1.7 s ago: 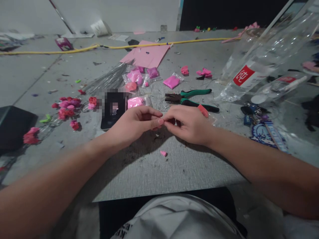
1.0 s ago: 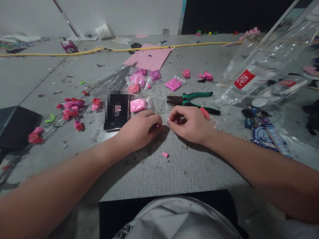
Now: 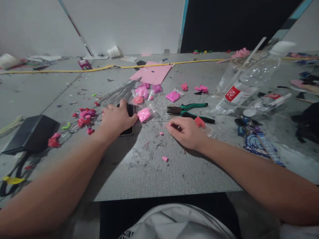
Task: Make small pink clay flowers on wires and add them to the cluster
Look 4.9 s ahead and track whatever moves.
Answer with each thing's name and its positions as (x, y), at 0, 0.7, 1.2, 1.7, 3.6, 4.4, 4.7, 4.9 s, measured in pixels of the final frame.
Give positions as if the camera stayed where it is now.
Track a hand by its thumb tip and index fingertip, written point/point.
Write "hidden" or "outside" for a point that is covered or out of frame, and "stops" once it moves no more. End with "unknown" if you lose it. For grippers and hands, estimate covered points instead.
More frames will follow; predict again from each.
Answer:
smartphone: (127, 121) (124, 128) stops
left hand: (139, 113)/(126, 104) (121, 118)/(122, 101) unknown
right hand: (168, 127)/(172, 134) (167, 126)/(172, 136) (166, 130)/(175, 137) (166, 129)/(170, 138) (164, 129)/(166, 130) (166, 129)/(164, 129) (163, 130)/(166, 132) (166, 127)/(165, 128)

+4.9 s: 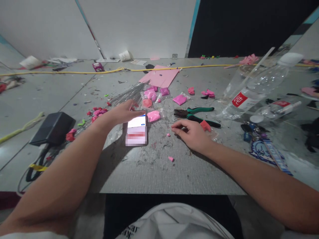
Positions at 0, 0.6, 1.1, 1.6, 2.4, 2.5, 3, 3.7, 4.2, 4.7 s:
smartphone: (137, 129) (137, 129) (137, 129) (137, 129) (137, 129) (137, 129) (136, 124) (136, 124) (136, 119) (136, 118)
small pink clay piece: (168, 135) (168, 135) (173, 137) (177, 139) (171, 130) (173, 131) (173, 129) (174, 128) (172, 127) (175, 122)
left hand: (145, 113)/(138, 108) (145, 117)/(138, 109) (169, 138)/(167, 137) (177, 139)/(176, 141) (173, 130)/(169, 132) (173, 131)/(170, 136) (140, 137)/(131, 126) (142, 130)/(127, 121) (135, 135)/(129, 120) (169, 116)/(169, 122)
right hand: (172, 129)/(171, 130) (171, 132)/(171, 132) (175, 126)/(172, 126) (174, 127)/(173, 127) (171, 134)/(170, 131) (170, 133)/(172, 133) (171, 131)/(173, 131) (173, 129)/(171, 129) (172, 128)/(171, 130) (175, 124)/(175, 123)

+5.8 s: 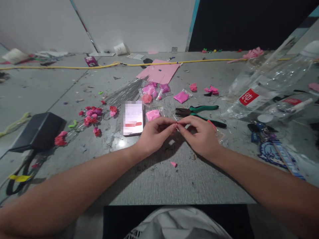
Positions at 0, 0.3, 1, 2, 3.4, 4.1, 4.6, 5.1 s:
small pink clay piece: (176, 124) (177, 126) (178, 128) (176, 123) (176, 125) (175, 128) (175, 129) (167, 131)
left hand: (177, 126)/(177, 126) (178, 127)/(176, 127) (178, 129)/(175, 129) (176, 126)/(177, 124) (177, 128)/(174, 128) (177, 129)/(174, 130) (176, 129)/(174, 127) (170, 133)/(170, 134)
right hand: (178, 126)/(177, 127) (179, 127)/(177, 127) (179, 129)/(178, 131) (178, 124)/(181, 121) (178, 126)/(175, 123) (174, 129)/(173, 126) (182, 121)/(184, 127) (172, 129)/(176, 129)

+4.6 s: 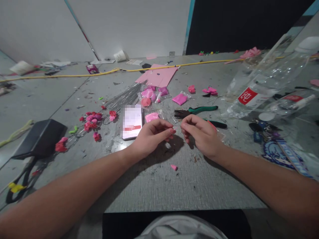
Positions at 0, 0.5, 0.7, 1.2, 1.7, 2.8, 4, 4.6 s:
small pink clay piece: (174, 131) (167, 134) (167, 134) (166, 131) hidden hidden hidden hidden
left hand: (175, 131)/(173, 129) (170, 135)/(170, 136) (169, 134)/(169, 134) (165, 128)/(165, 127) (179, 138)/(176, 140) (175, 138)/(171, 140) (174, 142)/(170, 143) (176, 137)/(172, 141)
right hand: (181, 123)/(183, 129) (171, 131)/(175, 131) (176, 126)/(174, 133) (176, 129)/(176, 135) (179, 133)/(173, 132) (174, 138)/(173, 142) (173, 142)/(171, 142) (175, 132)/(178, 131)

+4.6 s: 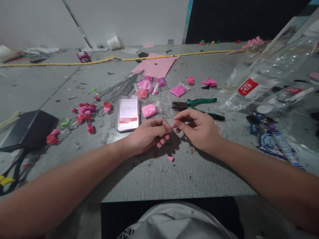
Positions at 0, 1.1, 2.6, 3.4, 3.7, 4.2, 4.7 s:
pink clay flower bud: (170, 159) (170, 159) (170, 159) (170, 159) (171, 159) (172, 130) (175, 131)
tiny pink clay petal: (174, 127) (180, 125) (168, 131) (182, 113) (183, 111) (204, 109) (186, 133)
left hand: (173, 129)/(169, 133) (179, 141)/(174, 143) (172, 134)/(165, 135) (171, 161)/(176, 153) (171, 164)/(177, 160) (174, 134)/(175, 132) (176, 136)/(180, 133)
right hand: (172, 123)/(175, 123) (170, 127)/(180, 128) (170, 134)/(168, 133) (180, 111)/(178, 125) (183, 108)/(181, 124) (205, 107)/(188, 129) (184, 135)/(179, 144)

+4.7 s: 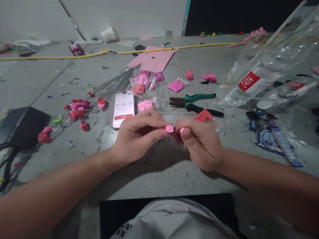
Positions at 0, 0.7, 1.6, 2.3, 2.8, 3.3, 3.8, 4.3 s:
pink clay flower bud: (169, 129) (173, 132) (172, 141) (171, 141) (172, 156) (167, 149) stops
left hand: (171, 133)/(176, 130) (174, 137)/(177, 134) (177, 149)/(180, 144) (174, 150)/(181, 145) (172, 158)/(175, 156) (167, 149)/(173, 146) (166, 122)/(161, 120) (168, 125)/(167, 126)
right hand: (180, 133)/(175, 142) (177, 135)/(171, 145) (173, 149)/(172, 151) (168, 149)/(173, 149) (178, 107)/(181, 118) (162, 121)/(162, 123) (168, 118)/(169, 121) (168, 119)/(165, 121)

